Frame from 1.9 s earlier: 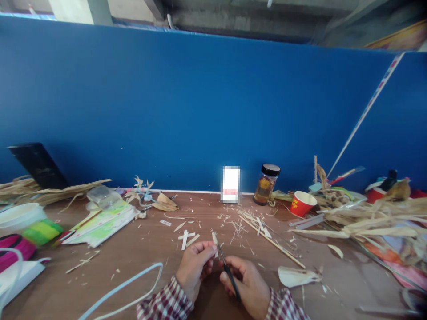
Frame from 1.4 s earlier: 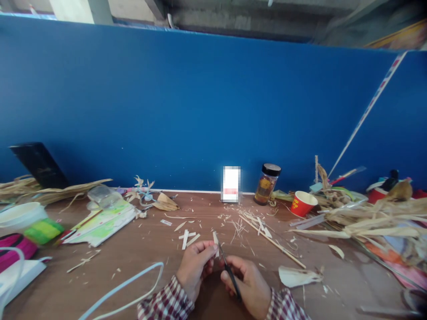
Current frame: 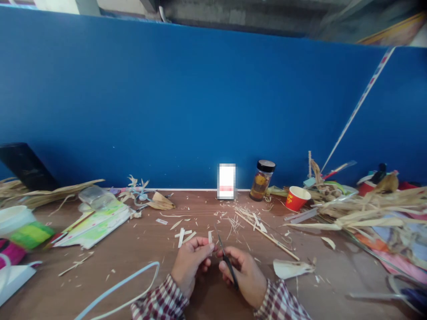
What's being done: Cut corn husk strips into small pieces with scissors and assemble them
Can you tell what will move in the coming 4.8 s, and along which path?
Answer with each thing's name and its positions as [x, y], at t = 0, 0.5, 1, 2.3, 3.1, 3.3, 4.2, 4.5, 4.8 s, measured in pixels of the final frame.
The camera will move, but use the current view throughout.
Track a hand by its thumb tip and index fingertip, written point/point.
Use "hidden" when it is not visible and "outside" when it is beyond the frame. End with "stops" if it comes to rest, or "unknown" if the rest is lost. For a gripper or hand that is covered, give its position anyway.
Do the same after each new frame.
left hand: [216, 243]/[210, 246] [216, 242]/[209, 246] [213, 240]/[213, 242] [213, 239]/[213, 241] [213, 239]/[213, 240] [213, 239]/[212, 240] [213, 239]/[213, 240] [211, 238]/[209, 238] [210, 239]/[207, 234]
right hand: [220, 262]/[217, 257] [219, 263]/[217, 258] [218, 267]/[216, 260] [216, 271]/[215, 263] [217, 270]/[214, 263] [217, 269]/[214, 262] [218, 265]/[217, 268] [221, 258]/[218, 259] [221, 258]/[218, 257]

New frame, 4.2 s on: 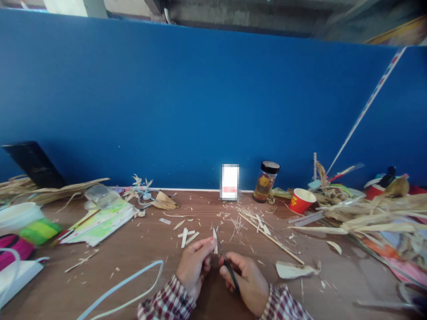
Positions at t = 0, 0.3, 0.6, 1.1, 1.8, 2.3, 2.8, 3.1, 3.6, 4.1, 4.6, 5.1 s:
small pale corn husk strip: [215, 240] [211, 239] [210, 240] [219, 251] [213, 239] [213, 241] [213, 241] [213, 242] stops
left hand: [216, 240]/[216, 240] [215, 239]/[212, 239] [213, 240]/[210, 235] [223, 251]/[222, 242] [213, 240]/[212, 236] stops
right hand: [221, 267]/[220, 269] [225, 260]/[222, 260] [224, 260]/[221, 258] [223, 265]/[221, 259] [222, 266]/[220, 262] [218, 274]/[218, 266] [219, 274]/[217, 266] [218, 274]/[218, 268] [219, 274]/[217, 267] [218, 275]/[217, 268] [219, 273]/[219, 271] [222, 264]/[219, 263]

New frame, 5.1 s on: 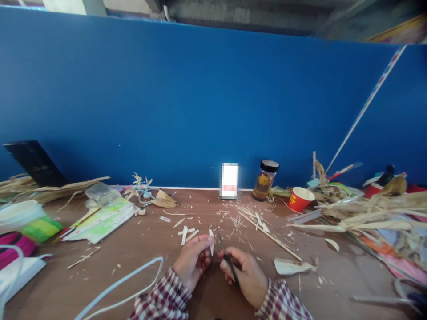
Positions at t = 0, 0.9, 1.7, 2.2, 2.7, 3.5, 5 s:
black-handled scissors: [228, 258] [227, 263] [225, 267] [224, 267] [224, 267] [225, 267] [228, 261]
small pale corn husk strip: [211, 242] [209, 237] [210, 239] [209, 238] [209, 239] [209, 240] [181, 224]
left hand: [213, 237]/[211, 239] [208, 236]/[208, 233] [209, 235]/[210, 235] [209, 235]/[209, 235] [210, 234]/[209, 237] [209, 234]/[208, 238] [180, 225]/[180, 224]
right hand: [221, 261]/[219, 260] [219, 268]/[218, 262] [217, 273]/[215, 266] [216, 273]/[215, 267] [218, 272]/[216, 267] [218, 271]/[216, 269] [221, 264]/[219, 260]

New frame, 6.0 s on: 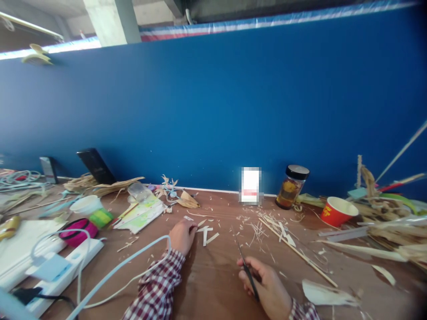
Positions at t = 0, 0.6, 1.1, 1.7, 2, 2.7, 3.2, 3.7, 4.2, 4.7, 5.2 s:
small pale corn husk strip: [212, 238] [212, 238] [212, 238] [236, 237] [231, 237] [233, 243] [233, 243] [232, 242] [232, 242] [230, 242] [233, 238]
left hand: [195, 226]/[198, 226] [206, 239]/[204, 243] [205, 231]/[208, 231] [236, 236]/[234, 238] [233, 235]/[231, 238] [236, 237]/[232, 244] [235, 237]/[232, 245] [234, 236]/[232, 243] [234, 237]/[232, 245] [232, 235]/[229, 241] [232, 236]/[230, 236]

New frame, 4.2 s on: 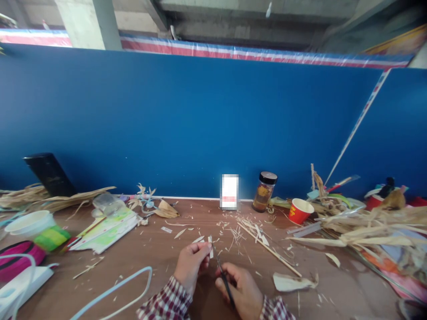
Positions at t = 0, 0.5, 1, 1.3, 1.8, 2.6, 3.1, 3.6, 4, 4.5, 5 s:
black-handled scissors: [223, 277] [226, 269] [226, 271] [225, 273] [225, 273] [224, 276] [224, 276] [224, 276] [224, 275] [226, 270] [226, 271]
left hand: [214, 243]/[211, 252] [211, 242]/[209, 248] [211, 242]/[209, 243] [211, 244]/[210, 239] [213, 243]/[212, 244] [212, 243]/[211, 240] [211, 242]/[210, 241] [211, 242]/[210, 240] [212, 242]/[211, 241] [211, 241]/[210, 241] [210, 244]/[206, 241]
right hand: [218, 280]/[216, 280] [220, 271]/[219, 271] [220, 274]/[219, 271] [219, 276]/[218, 273] [220, 276]/[218, 272] [217, 280]/[215, 276] [218, 279]/[216, 276] [218, 278]/[216, 278] [218, 278]/[217, 280] [220, 273]/[219, 279] [220, 274]/[219, 273]

